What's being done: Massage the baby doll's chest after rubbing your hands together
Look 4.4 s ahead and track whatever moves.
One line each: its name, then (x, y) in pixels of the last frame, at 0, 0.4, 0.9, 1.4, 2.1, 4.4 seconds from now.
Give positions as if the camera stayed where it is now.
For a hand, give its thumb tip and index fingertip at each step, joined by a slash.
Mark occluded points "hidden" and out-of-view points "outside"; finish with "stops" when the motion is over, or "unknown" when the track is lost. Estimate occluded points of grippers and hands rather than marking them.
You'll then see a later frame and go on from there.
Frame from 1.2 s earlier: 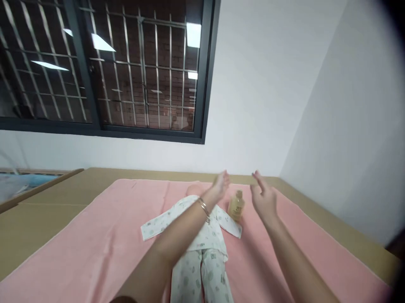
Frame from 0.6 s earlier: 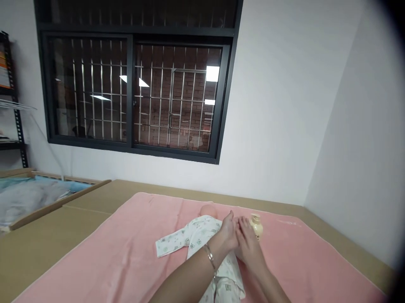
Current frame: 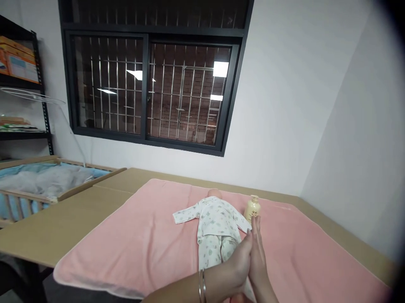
left hand: (251, 229)/(261, 231) (236, 211)/(238, 205) (220, 193)/(221, 193) (216, 194)/(218, 193) (212, 195)/(215, 195) (212, 202)/(213, 199)

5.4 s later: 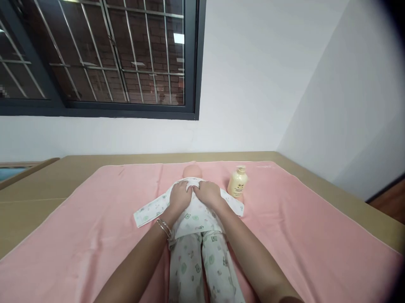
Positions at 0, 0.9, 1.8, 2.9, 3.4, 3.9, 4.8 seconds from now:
left hand: (189, 186)/(189, 182) (190, 187)/(192, 185) (191, 186)/(192, 184) (222, 159)/(228, 163) (209, 179)/(218, 180) (182, 173)/(193, 168) (166, 178)/(170, 161)
right hand: (194, 186)/(199, 188) (196, 186)/(199, 186) (196, 185)/(199, 183) (241, 171)/(235, 163) (237, 177)/(235, 162) (165, 217)/(168, 181) (171, 253)/(174, 198)

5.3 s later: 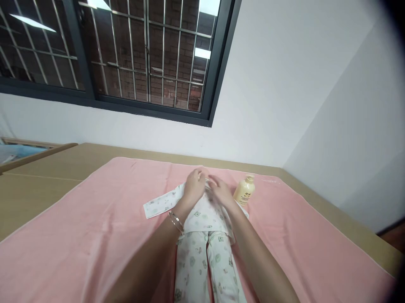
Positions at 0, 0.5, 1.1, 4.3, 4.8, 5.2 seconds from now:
left hand: (202, 174)/(204, 171) (201, 185)/(200, 185) (202, 186)/(201, 188) unknown
right hand: (210, 181)/(207, 176) (207, 186)/(207, 186) (208, 186)/(208, 185) unknown

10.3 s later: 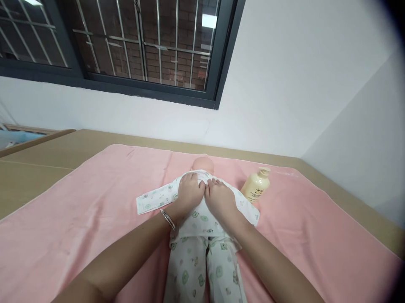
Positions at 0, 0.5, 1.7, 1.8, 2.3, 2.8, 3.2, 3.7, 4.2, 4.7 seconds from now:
right hand: (208, 185)/(208, 186) (211, 181)/(210, 183) (211, 182)/(209, 174) (210, 182)/(208, 176) (209, 181)/(208, 179) (211, 181)/(208, 175) (210, 185)/(206, 182) (210, 183)/(209, 175) (209, 185)/(207, 183) (210, 183)/(208, 181)

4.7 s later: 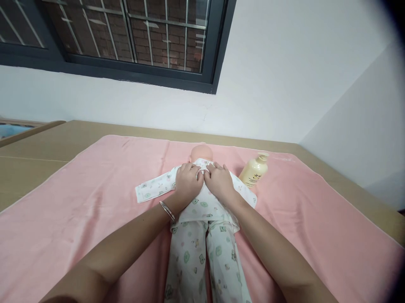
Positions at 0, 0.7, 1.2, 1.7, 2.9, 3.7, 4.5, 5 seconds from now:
left hand: (199, 171)/(201, 171) (199, 171)/(200, 166) (197, 171)/(197, 163) (197, 170)/(194, 157) (237, 141)/(242, 146) (214, 154)/(224, 157) (213, 160)/(220, 158) (187, 145)/(201, 145)
right hand: (207, 171)/(205, 169) (207, 171)/(209, 162) (208, 172)/(208, 160) (207, 172)/(207, 158) (275, 155)/(266, 143) (262, 157)/(255, 153) (204, 166)/(198, 145) (181, 198)/(190, 156)

